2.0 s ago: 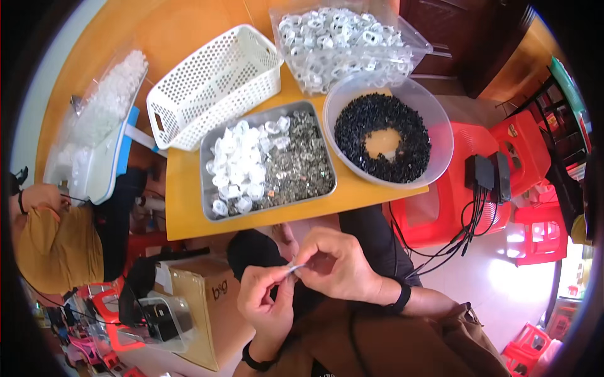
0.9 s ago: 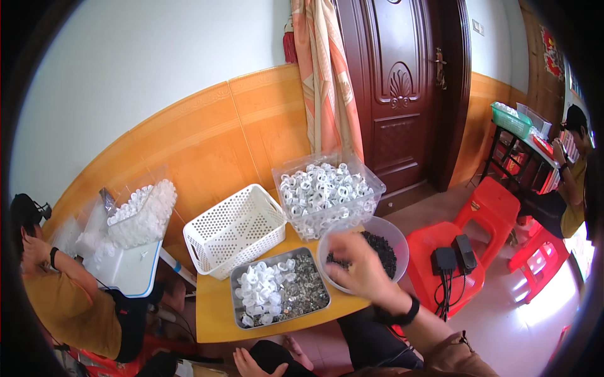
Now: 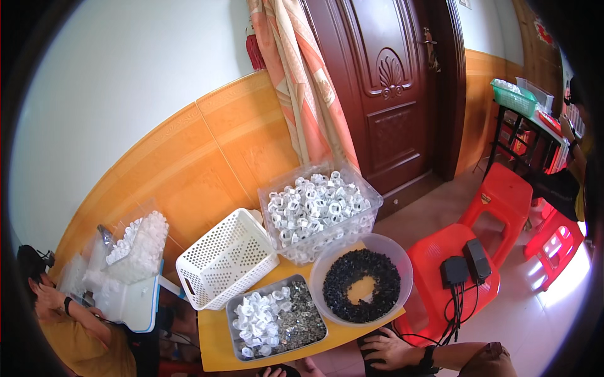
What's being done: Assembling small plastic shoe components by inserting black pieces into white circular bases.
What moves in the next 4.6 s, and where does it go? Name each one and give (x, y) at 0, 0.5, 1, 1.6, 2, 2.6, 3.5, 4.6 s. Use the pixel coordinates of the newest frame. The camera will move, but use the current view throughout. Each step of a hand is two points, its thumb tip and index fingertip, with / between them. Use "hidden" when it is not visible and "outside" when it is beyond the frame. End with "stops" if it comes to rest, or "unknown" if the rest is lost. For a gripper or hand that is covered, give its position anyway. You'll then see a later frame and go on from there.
left hand: outside/(284, 372) outside outside/(295, 376) (302, 367)/(297, 370) (294, 361)/(276, 356) (295, 360)/(282, 356) (289, 358)/(255, 356) (303, 370)/(277, 359)
right hand: (374, 367)/(368, 358) (374, 369)/(368, 360) (385, 366)/(373, 356) (380, 345)/(369, 329) (378, 331)/(368, 314) (386, 314)/(380, 292) (383, 349)/(376, 324) (401, 376)/(386, 359)

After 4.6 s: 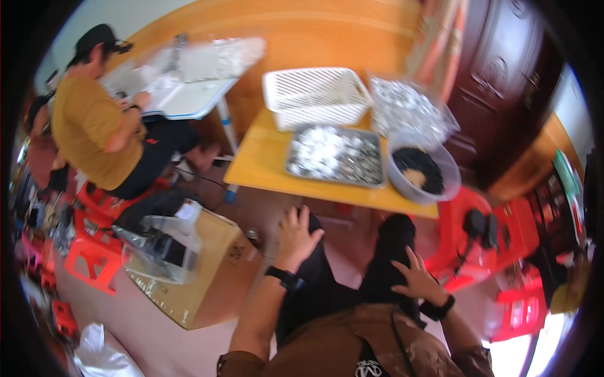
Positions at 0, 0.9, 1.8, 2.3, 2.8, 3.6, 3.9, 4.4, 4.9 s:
left hand: (320, 231)/(304, 207) (300, 253)/(293, 235) (299, 247)/(294, 241) (300, 279)/(297, 274) (295, 291)/(296, 285) (306, 269)/(291, 229) (308, 269)/(295, 231) (312, 271)/(295, 234) (314, 248)/(296, 216)
right hand: (394, 291)/(393, 263) (386, 257)/(386, 245) (320, 248)/(323, 243) (329, 285)/(325, 279) (385, 260)/(380, 251) (387, 242)/(390, 242) (380, 259)/(388, 257) (389, 271)/(398, 270) (412, 250)/(413, 245)

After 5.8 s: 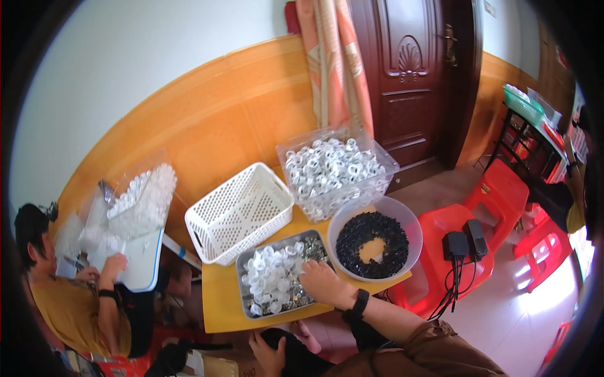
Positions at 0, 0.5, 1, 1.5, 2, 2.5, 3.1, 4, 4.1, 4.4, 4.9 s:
white round plastic base: hidden hidden (305, 335) (306, 338) (284, 344) (285, 342) (282, 349) (290, 345) (291, 345) (293, 342) (305, 339)
left hand: (279, 338)/(258, 331) (288, 352)/(264, 338) (303, 339)/(303, 329) (305, 340)/(300, 325) (285, 344)/(276, 330) (286, 347)/(276, 329) (282, 352)/(277, 334) (304, 349)/(282, 329) (304, 349)/(282, 329) (304, 347)/(286, 328) (311, 347)/(294, 329)
right hand: (308, 283)/(309, 281) (308, 281)/(306, 276) (314, 338)/(313, 330) (315, 342)/(314, 334) (307, 288)/(306, 282) (315, 276)/(308, 276) (312, 282)/(312, 282) (313, 277)/(310, 275) (313, 278)/(310, 275) (314, 282)/(309, 273) (309, 335)/(305, 331)

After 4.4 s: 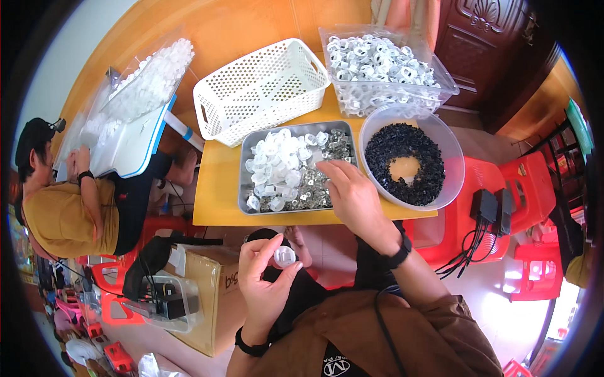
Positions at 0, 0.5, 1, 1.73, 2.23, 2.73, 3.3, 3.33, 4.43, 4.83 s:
white round plastic base: (284, 256) (299, 256) (292, 261) (270, 259) (270, 258) (276, 260) (273, 259) (274, 259) (276, 260) (279, 260)
left hand: (296, 265)/(281, 236) (304, 267)/(290, 240) (293, 271)/(290, 248) (273, 268)/(254, 240) (269, 265)/(259, 240) (280, 269)/(263, 241) (273, 265)/(258, 240) (272, 264)/(259, 239) (273, 267)/(261, 242) (275, 264)/(268, 242)
right hand: (328, 185)/(324, 172) (306, 251)/(303, 245) (303, 256)/(304, 252) (318, 185)/(316, 182) (319, 178)/(319, 174) (326, 174)/(320, 169) (323, 180)/(317, 179) (322, 180)/(316, 178) (323, 182)/(318, 176) (322, 184)/(318, 178)

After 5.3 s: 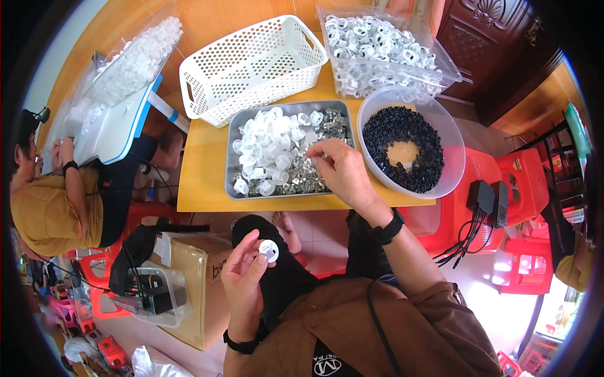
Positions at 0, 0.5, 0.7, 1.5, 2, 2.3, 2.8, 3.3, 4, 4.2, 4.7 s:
white round plastic base: (268, 251) (276, 252) (285, 256) (304, 267) (310, 269) (313, 268) (314, 268) (317, 268) stops
small metal clip: (307, 156) (304, 214) (298, 249) (305, 258) (311, 266) (315, 267) (317, 267) (323, 269) hidden hidden hidden
left hand: (263, 256)/(254, 232) (265, 255)/(265, 231) (274, 260)/(273, 234) (292, 268)/(294, 243) (298, 270)/(302, 245) (304, 271)/(307, 245) (304, 269)/(305, 244) (308, 271)/(305, 244) (313, 280)/(309, 250) stops
right hand: (319, 163)/(312, 158) (311, 220)/(304, 208) (308, 251)/(301, 244) (324, 258)/(313, 252) (322, 268)/(318, 264) (322, 273)/(319, 269) (330, 270)/(327, 267) stops

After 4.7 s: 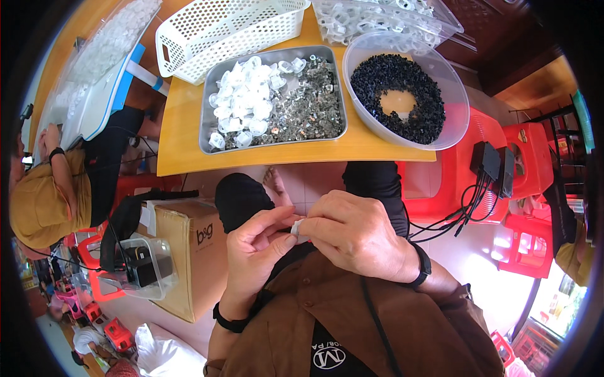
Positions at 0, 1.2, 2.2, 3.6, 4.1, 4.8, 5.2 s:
white round plastic base: (299, 231) (294, 231) (292, 227) stops
left hand: (294, 239)/(292, 209) (292, 234)/(294, 210) (290, 229)/(293, 208) (300, 238)/(290, 198) (304, 240)/(297, 210) (296, 233)/(284, 194) (299, 239)/(285, 205)
right hand: (315, 231)/(305, 226) (310, 237)/(299, 230) (317, 239)/(303, 225) (308, 232)/(307, 212) (313, 228)/(307, 217) (308, 227)/(309, 212) (317, 230)/(305, 219)

